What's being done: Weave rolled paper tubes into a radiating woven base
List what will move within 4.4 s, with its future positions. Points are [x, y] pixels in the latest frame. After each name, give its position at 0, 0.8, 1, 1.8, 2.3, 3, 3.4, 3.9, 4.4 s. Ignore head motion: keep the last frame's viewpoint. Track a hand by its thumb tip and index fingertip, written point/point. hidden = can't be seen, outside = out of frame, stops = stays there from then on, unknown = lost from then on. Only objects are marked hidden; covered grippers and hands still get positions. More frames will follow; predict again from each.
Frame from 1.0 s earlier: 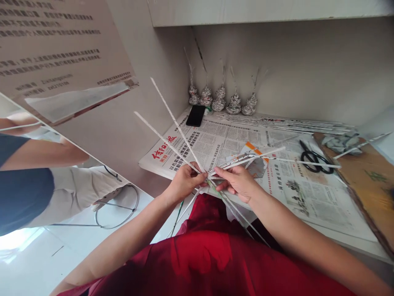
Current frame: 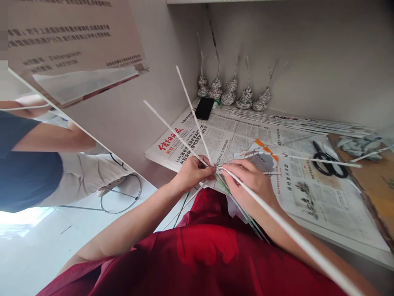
right hand: [226, 172]/[220, 168] [223, 170]/[224, 173] [222, 169]/[221, 168] [220, 165]/[218, 166] [219, 164]/[219, 163] [220, 165]/[219, 160] [228, 173]/[226, 177] [231, 177]/[227, 179] [227, 181]/[225, 180]

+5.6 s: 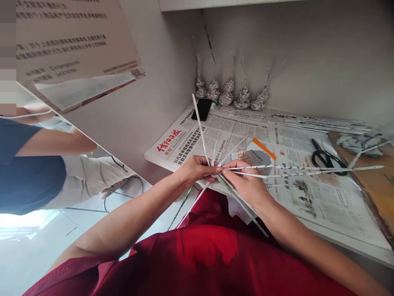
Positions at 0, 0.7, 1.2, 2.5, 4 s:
woven paper-tube base with radiating spokes: [217, 172] [214, 166] [210, 171] [211, 171] [210, 161]
left hand: [225, 171]/[221, 169] [219, 164]/[216, 162] [215, 170]/[213, 167] [217, 171]/[215, 167] [217, 160]/[214, 157]
right hand: [223, 169]/[223, 171] [234, 190]/[230, 193] [247, 170]/[239, 168] [223, 175]/[215, 174] [250, 138]/[243, 145]

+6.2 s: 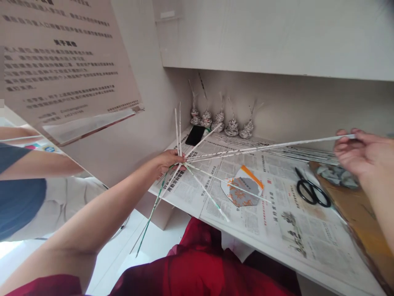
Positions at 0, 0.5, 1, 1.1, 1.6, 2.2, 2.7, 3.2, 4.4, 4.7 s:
woven paper-tube base with radiating spokes: [183, 160] [207, 149] [230, 163] [232, 165] [238, 169] [244, 166] [244, 167] [247, 167] [253, 169] [257, 171]
left hand: [188, 162]/[185, 156] [209, 149]/[207, 145] [234, 161]/[227, 158] [235, 163]/[229, 160] [240, 167]/[237, 163] [244, 164]/[240, 160] [245, 166]/[241, 161] [244, 164]/[245, 163] [247, 171]/[249, 169] [257, 184]/[258, 186]

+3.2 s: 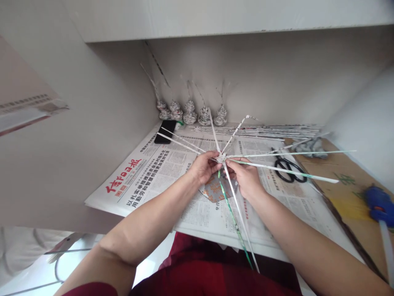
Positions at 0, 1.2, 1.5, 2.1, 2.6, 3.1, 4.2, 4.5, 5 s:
woven paper-tube base with radiating spokes: [222, 158] [228, 158] [230, 161] stops
left hand: [219, 155]/[219, 153] [222, 163]/[224, 159] [230, 179]/[232, 179] [219, 173]/[218, 180] [226, 163]/[221, 166] [231, 156]/[227, 156] [231, 162]/[225, 159] [231, 161]/[224, 158] [232, 159]/[225, 157]

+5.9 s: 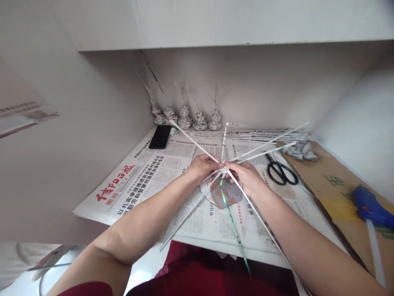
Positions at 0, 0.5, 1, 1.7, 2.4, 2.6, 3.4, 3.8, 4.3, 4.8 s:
left hand: [227, 165]/[221, 161] [226, 163]/[223, 162] [227, 165]/[224, 163] [224, 163]/[223, 162] [226, 167]/[221, 166] [224, 165]/[219, 165] [220, 161]/[215, 160] [223, 167]/[216, 163] [224, 170]/[219, 170] [224, 168]/[217, 168]

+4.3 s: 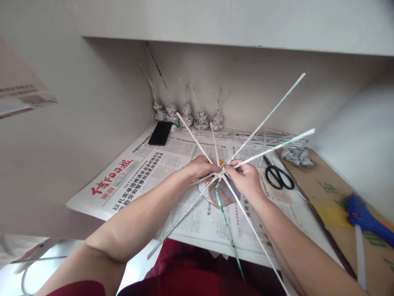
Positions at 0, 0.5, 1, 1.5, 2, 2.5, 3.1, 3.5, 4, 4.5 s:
woven paper-tube base with radiating spokes: [222, 172] [221, 172] [222, 173] [224, 185] [222, 176] [222, 172] [223, 170] [220, 171] [217, 164] [216, 167]
left hand: [224, 171]/[219, 171] [224, 169]/[218, 169] [225, 170]/[220, 171] [231, 183]/[225, 180] [227, 174]/[221, 169] [224, 169]/[220, 166] [226, 168]/[222, 163] [226, 166]/[219, 164] [222, 159]/[216, 154] [221, 162]/[215, 155]
right hand: [226, 165]/[228, 168] [226, 165]/[226, 162] [227, 163]/[227, 161] [244, 157]/[248, 149] [239, 157]/[237, 159] [226, 163]/[226, 167] [227, 167]/[227, 169] [227, 169]/[227, 171] [224, 164]/[223, 165] [222, 171]/[219, 167]

